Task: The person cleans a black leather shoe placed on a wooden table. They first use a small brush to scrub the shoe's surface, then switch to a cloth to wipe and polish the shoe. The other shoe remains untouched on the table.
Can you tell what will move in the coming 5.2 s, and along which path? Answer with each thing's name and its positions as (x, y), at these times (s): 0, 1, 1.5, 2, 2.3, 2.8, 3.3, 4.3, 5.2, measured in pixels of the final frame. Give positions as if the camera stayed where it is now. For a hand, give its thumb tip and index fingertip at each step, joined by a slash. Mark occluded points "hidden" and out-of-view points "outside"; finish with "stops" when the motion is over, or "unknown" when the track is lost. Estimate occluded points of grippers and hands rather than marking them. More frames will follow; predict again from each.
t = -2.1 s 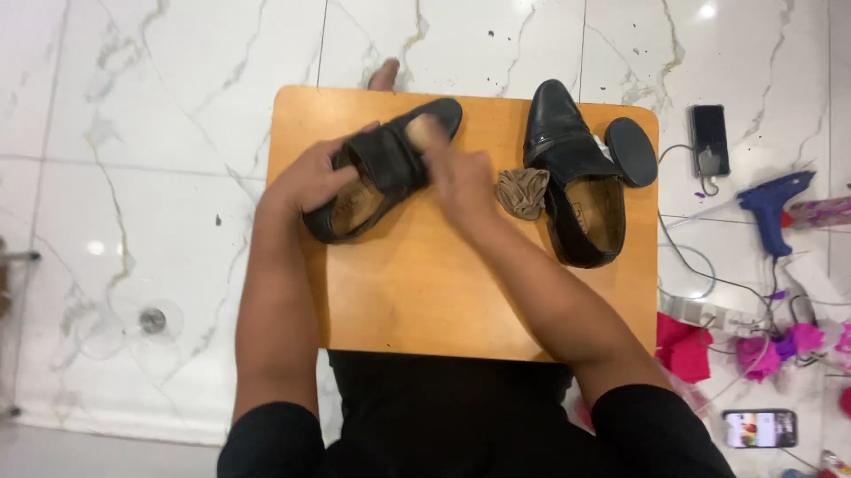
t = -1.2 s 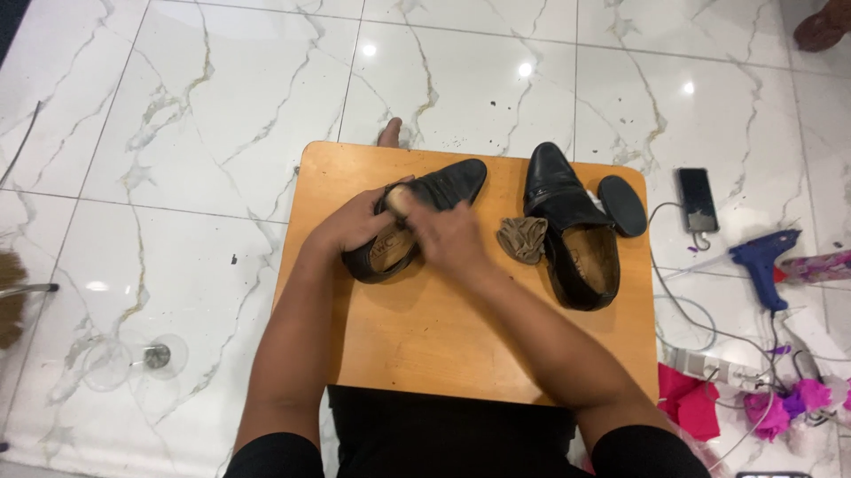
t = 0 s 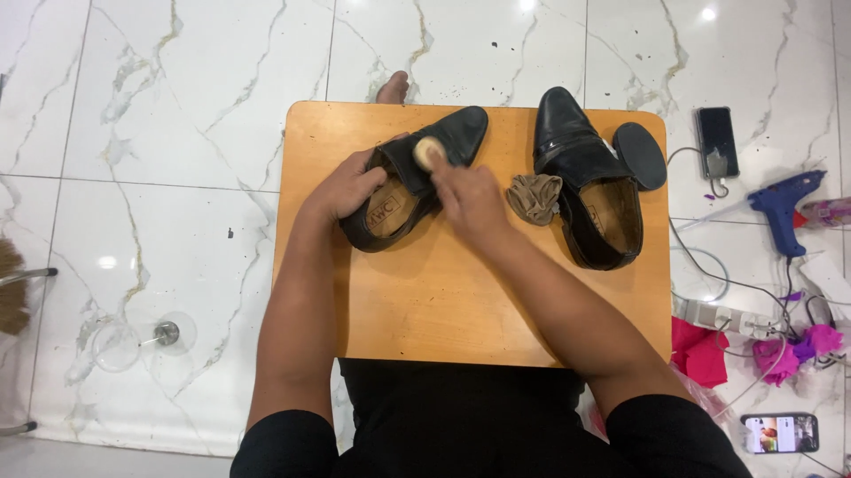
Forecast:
black leather shoe: (412, 173) (412, 174) (407, 163) (403, 159) (401, 157) (395, 162) (398, 151) (400, 171) (397, 174)
small wooden shoe brush: (436, 162) (443, 180) (466, 151) (433, 185) (437, 175) (430, 179) (478, 146) (431, 181) (434, 179)
left hand: (376, 180)/(402, 146) (372, 181)/(401, 146) (378, 168)/(391, 178) (378, 162)/(396, 155) (369, 173)/(383, 131) (365, 164)/(367, 135) (413, 182)/(376, 131) (409, 204)/(394, 157) (423, 199)/(392, 152)
right hand: (430, 179)/(425, 149) (443, 203)/(443, 165) (465, 166)/(471, 121) (429, 204)/(429, 162) (437, 190)/(443, 155) (425, 192)/(432, 156) (475, 173)/(494, 132) (434, 196)/(434, 165) (437, 192)/(435, 163)

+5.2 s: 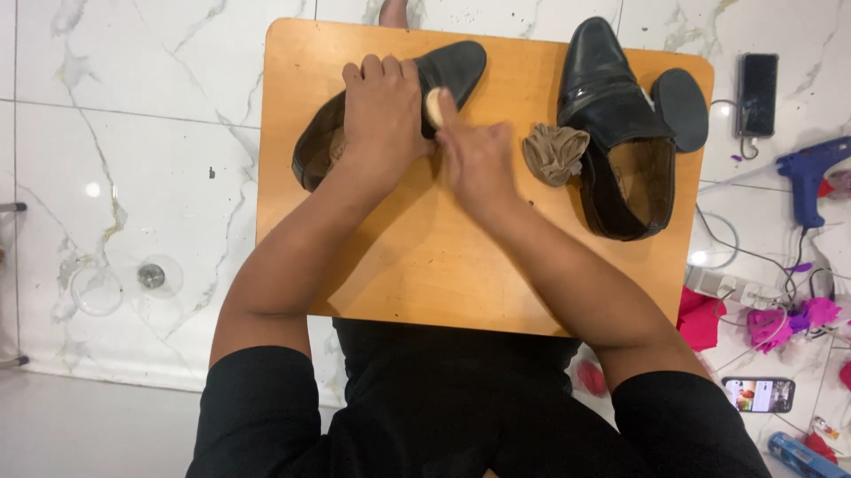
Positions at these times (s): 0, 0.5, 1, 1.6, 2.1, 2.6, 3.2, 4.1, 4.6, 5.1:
small wooden shoe brush: (440, 116) (471, 95) (468, 86) (487, 72) (451, 116) (449, 110) (444, 117) (435, 122) (454, 104) (492, 63)
left hand: (425, 139)/(391, 78) (429, 144)/(398, 76) (433, 148)/(401, 70) (441, 127)/(402, 78) (416, 91)/(408, 67) (405, 77)/(401, 72) (419, 166)/(393, 55) (405, 149)/(394, 79) (414, 150)/(393, 75) (413, 150)/(392, 82)
right hand: (442, 131)/(442, 95) (470, 111)/(481, 69) (470, 101)/(473, 66) (488, 87)/(496, 48) (451, 130)/(449, 96) (450, 127)/(451, 85) (445, 135)/(446, 96) (435, 143)/(440, 100) (456, 91)/(448, 149) (490, 78)/(507, 43)

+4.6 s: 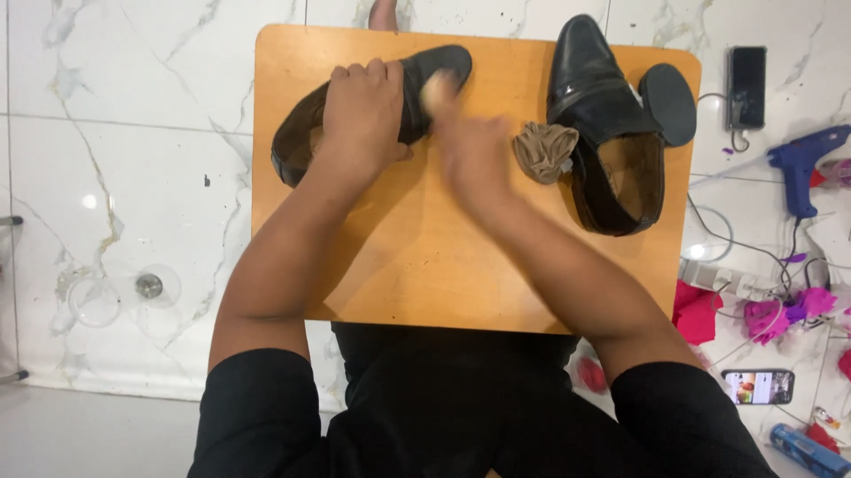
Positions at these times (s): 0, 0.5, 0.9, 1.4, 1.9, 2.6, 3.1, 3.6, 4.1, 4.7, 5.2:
small wooden shoe brush: (439, 102) (476, 61) (426, 104) (474, 73) (465, 76) (446, 101) (428, 121) (420, 142) (416, 149) (390, 168) (416, 156)
left hand: (402, 149)/(378, 75) (401, 150)/(377, 82) (397, 151)/(375, 82) (393, 150)/(377, 87) (396, 151)/(364, 95) (397, 131)/(378, 92) (392, 76)/(373, 83) (397, 79)/(369, 85) stops
right hand: (439, 89)/(434, 147) (474, 76)/(489, 40) (425, 122)/(428, 79) (468, 90)/(485, 53) (465, 93)/(477, 53) (445, 118)/(457, 73) (437, 128)/(418, 107) (411, 150)/(404, 141) (424, 161)/(399, 158) (396, 175)/(365, 163) (426, 163)/(399, 150)

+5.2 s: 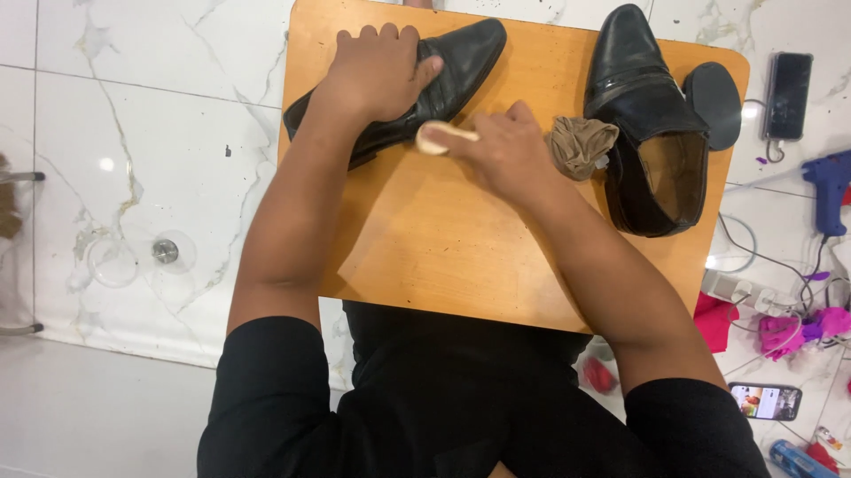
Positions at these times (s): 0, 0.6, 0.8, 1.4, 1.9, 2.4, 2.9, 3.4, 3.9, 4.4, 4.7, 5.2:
black leather shoe: (399, 90) (403, 100) (402, 96) (405, 80) (402, 82) (404, 84) (409, 79) (411, 78) (415, 84) (413, 95) (403, 98) (412, 58)
small wooden shoe brush: (445, 137) (503, 71) (520, 46) (474, 67) (490, 57) (482, 60) (479, 109) (503, 193) stops
tan cloth: (582, 146) (582, 146) (582, 146) (582, 146) (582, 146) (582, 146) (582, 146) (573, 121) (607, 96) (493, 68) (444, 69) (420, 40)
left hand: (434, 58)/(401, 54) (410, 164)/(376, 26) (393, 142)/(375, 44) (401, 125)/(386, 78) (430, 118)/(384, 82) (422, 111)/(383, 80) (430, 120)/(383, 68) (416, 127)/(394, 55) (420, 132)/(398, 66) (434, 137)/(382, 50) (427, 150)/(367, 50) (420, 122)/(371, 38)
right hand: (455, 145)/(429, 130) (486, 99)/(487, 60) (503, 65)/(518, 27) (464, 89)/(466, 44) (471, 77)/(479, 31) (468, 81)/(466, 42) (450, 140)/(460, 91) (557, 144)/(582, 105) (648, 95)/(642, 87) (509, 74)/(511, 43) (452, 84)/(438, 32) (442, 61)/(415, 25)

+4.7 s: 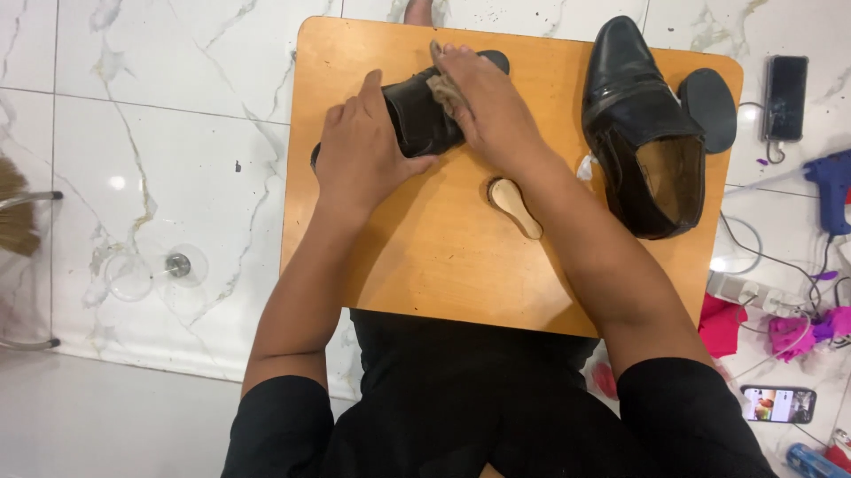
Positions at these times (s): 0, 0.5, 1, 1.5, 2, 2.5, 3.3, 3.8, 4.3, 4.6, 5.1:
black leather shoe: (410, 117) (420, 78) (425, 69) (415, 52) (427, 81) (430, 88) (437, 100) (442, 96) (436, 102) stops
tan cloth: (448, 90) (423, 64) (470, 39) (541, 21) (450, 49) (489, 44) (502, 47) (532, 45) (500, 57) (499, 51) (509, 56)
left hand: (434, 166)/(373, 74) (426, 140)/(377, 61) (393, 76)/(397, 33) (382, 72)/(386, 10) (401, 115)/(402, 59) (395, 133)/(410, 52) (399, 125)/(405, 78) stops
right hand: (457, 103)/(441, 55) (446, 82)/(418, 50) (468, 61)/(482, 21) (555, 26)/outside (453, 59)/(451, 33) (483, 62)/(477, 26) (502, 60)/(485, 29) (535, 48)/(538, 6) (471, 86)/(463, 61) (470, 76)/(464, 67) (502, 88)/(489, 95)

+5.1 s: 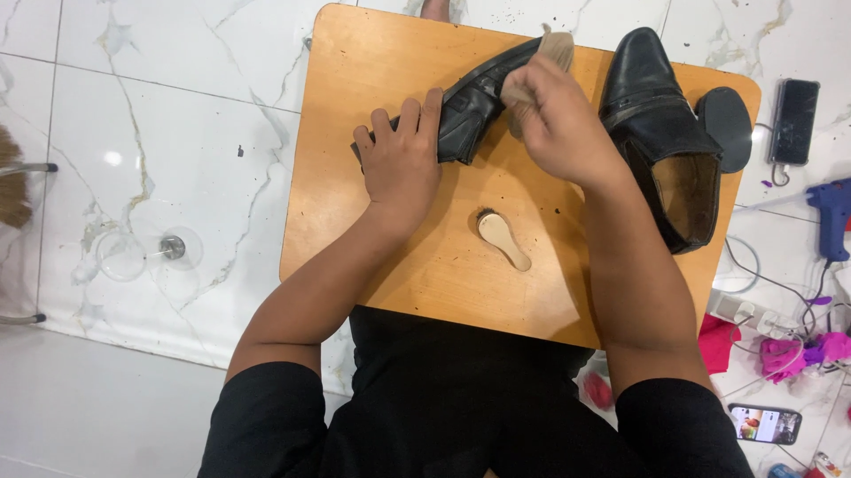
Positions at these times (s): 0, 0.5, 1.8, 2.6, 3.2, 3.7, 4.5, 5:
black leather shoe: (455, 114) (456, 111) (457, 103) (491, 120) (452, 104) stops
tan cloth: (541, 73) (541, 70) (554, 64) (573, 113) (572, 32) (428, 62) (480, 77) (417, 92)
left hand: (413, 136)/(429, 88) (417, 135)/(430, 87) (434, 144)/(420, 87) (488, 95)/(475, 66) outside outside (378, 63)/(359, 20) (376, 108)/(404, 76)
right hand: (527, 103)/(515, 110) (530, 99)/(498, 77) (530, 106)/(523, 102) (561, 62)/(553, 71) outside (458, 76)/(456, 64) (482, 112)/(465, 93) (443, 115)/(432, 84)

